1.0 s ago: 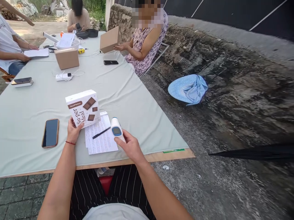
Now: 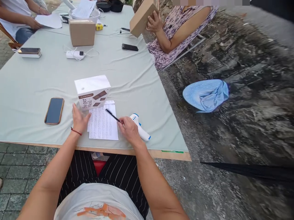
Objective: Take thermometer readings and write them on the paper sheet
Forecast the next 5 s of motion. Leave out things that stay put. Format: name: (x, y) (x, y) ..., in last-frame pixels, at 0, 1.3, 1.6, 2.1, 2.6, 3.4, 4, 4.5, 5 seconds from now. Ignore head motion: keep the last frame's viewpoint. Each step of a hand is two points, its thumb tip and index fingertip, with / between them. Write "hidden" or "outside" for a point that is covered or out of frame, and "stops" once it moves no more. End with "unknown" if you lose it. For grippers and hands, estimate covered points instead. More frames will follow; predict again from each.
white Super Meal box: (93, 92) (93, 92) (93, 92) (93, 92) (93, 92) (93, 92) (93, 92) (90, 91) (95, 99)
white and blue infrared thermometer: (140, 128) (140, 128) (140, 128) (140, 128) (140, 128) (140, 128) (140, 128) (134, 123) (110, 100)
black pen: (114, 117) (127, 140) (127, 140) (127, 140) (128, 140) (128, 140) (102, 115) stops
left hand: (92, 114)/(77, 102) (106, 140)/(111, 139) (107, 140)/(110, 139) (107, 139)/(110, 139) (107, 139)/(110, 139) (107, 139)/(110, 139) (87, 115)/(81, 113) (90, 104)/(83, 97) (89, 106)/(88, 102)
right hand: (118, 123)/(118, 123) (114, 138)/(115, 141) (115, 138)/(115, 140) (115, 138)/(116, 141) (116, 138)/(116, 140) (117, 138)/(117, 141) (112, 121)/(110, 116) (131, 127)/(134, 123) (106, 104)/(106, 110)

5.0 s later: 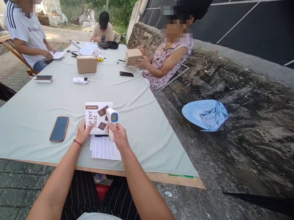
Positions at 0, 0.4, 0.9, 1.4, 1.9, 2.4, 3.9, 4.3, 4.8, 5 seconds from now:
white Super Meal box: (98, 118) (99, 118) (99, 119) (99, 118) (99, 114) (103, 113) (105, 112) stops
white and blue infrared thermometer: (112, 120) (108, 120) (108, 121) (119, 128) (137, 140) (145, 147) stops
black pen: (103, 136) (103, 136) (103, 136) (103, 136) (103, 136) (111, 135) (132, 161) (134, 162) stops
left hand: (93, 123)/(92, 120) (93, 124)/(93, 120) (94, 125)/(93, 120) (93, 126)/(92, 121) (95, 124)/(90, 116) (94, 125)/(86, 114) (114, 168)/(117, 159) stops
right hand: (109, 123)/(109, 128) (106, 123)/(106, 127) (104, 123)/(106, 127) (112, 131)/(112, 132) (134, 144)/(139, 139) (118, 137)/(115, 132) (118, 157)/(118, 160) stops

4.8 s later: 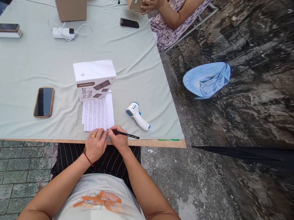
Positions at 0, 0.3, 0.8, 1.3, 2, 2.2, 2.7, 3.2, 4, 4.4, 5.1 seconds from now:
white Super Meal box: (95, 80) (95, 80) (95, 80) (95, 80) (92, 82) (88, 79) (89, 86) (87, 87) (87, 86) (88, 82) (90, 75)
white and blue infrared thermometer: (137, 117) (137, 117) (137, 117) (137, 117) (132, 113) (131, 109) (96, 108) (95, 108) (118, 117) (139, 121) (130, 110)
black pen: (125, 134) (127, 134) (126, 135) (126, 138) (99, 110) stops
left hand: (106, 139)/(109, 131) (106, 139)/(109, 131) (106, 138)/(108, 131) (106, 139)/(109, 132) (87, 99)/(78, 87) (84, 91)/(80, 85) (78, 93)/(82, 95) (79, 95)/(80, 94) (82, 97)/(80, 93) unknown
right hand: (110, 130)/(110, 131) (111, 130)/(111, 131) (112, 130)/(111, 131) (117, 125)/(114, 124) (125, 115)/(133, 104) (124, 114)/(129, 108) (91, 110)/(93, 114) (90, 110)/(92, 109) (110, 119)/(108, 119) (124, 124)/(123, 124) (125, 112)/(125, 106)

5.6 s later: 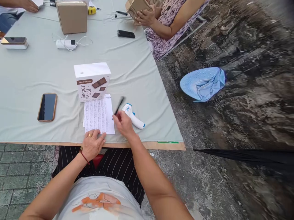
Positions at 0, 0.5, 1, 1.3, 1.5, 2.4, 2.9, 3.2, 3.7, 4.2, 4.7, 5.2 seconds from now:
white and blue infrared thermometer: (134, 117) (134, 117) (134, 117) (134, 117) (134, 117) (134, 117) (134, 117) (134, 117) (126, 115) stops
black pen: (119, 108) (126, 138) (124, 138) (125, 138) (124, 138) (127, 138) (123, 142) (94, 116) (91, 108) stops
left hand: (103, 139)/(105, 134) (104, 139)/(106, 134) (104, 139)/(106, 134) (104, 139)/(106, 134) (104, 139)/(106, 134) (104, 139)/(106, 134) (103, 139)/(104, 134) (101, 139)/(103, 133) (100, 138)/(101, 134) (98, 139)/(101, 134) stops
right hand: (112, 117)/(112, 117) (112, 133)/(112, 134) (111, 134)/(111, 135) (111, 134)/(111, 135) (111, 134)/(111, 135) (113, 134)/(113, 136) (116, 130)/(113, 129) (105, 115)/(103, 113) (121, 118)/(126, 112) stops

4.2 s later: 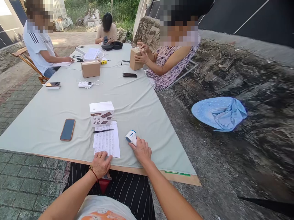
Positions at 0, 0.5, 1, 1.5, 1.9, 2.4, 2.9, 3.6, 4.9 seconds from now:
white and blue infrared thermometer: (134, 139) (134, 139) (134, 139) (134, 139) (134, 139) (134, 139) (118, 128) (109, 120) (108, 117)
left hand: (108, 161)/(111, 156) (108, 162)/(112, 157) (108, 161)/(111, 156) (108, 161)/(112, 156) (108, 161)/(112, 156) (104, 153)/(104, 147) (100, 123)/(95, 114) (96, 121)/(95, 116) (96, 120)/(95, 115)
right hand: (131, 143)/(136, 138) (131, 143)/(137, 138) (131, 143)/(136, 138) (131, 143)/(137, 138) (131, 143)/(137, 138) (132, 144)/(137, 139) (115, 133)/(116, 132) (107, 125)/(108, 127) (104, 122)/(105, 123)

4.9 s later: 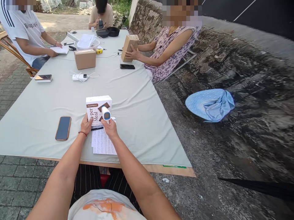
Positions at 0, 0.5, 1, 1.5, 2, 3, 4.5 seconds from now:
white and blue infrared thermometer: (106, 116) (108, 120) (120, 136) (127, 141) (126, 146) (131, 134) (134, 138)
right hand: (101, 119)/(102, 120) (103, 123)/(105, 125) (117, 141)/(118, 139) (123, 145)/(123, 143) (121, 150)/(119, 151) (126, 137)/(127, 130) (109, 130)/(106, 130)

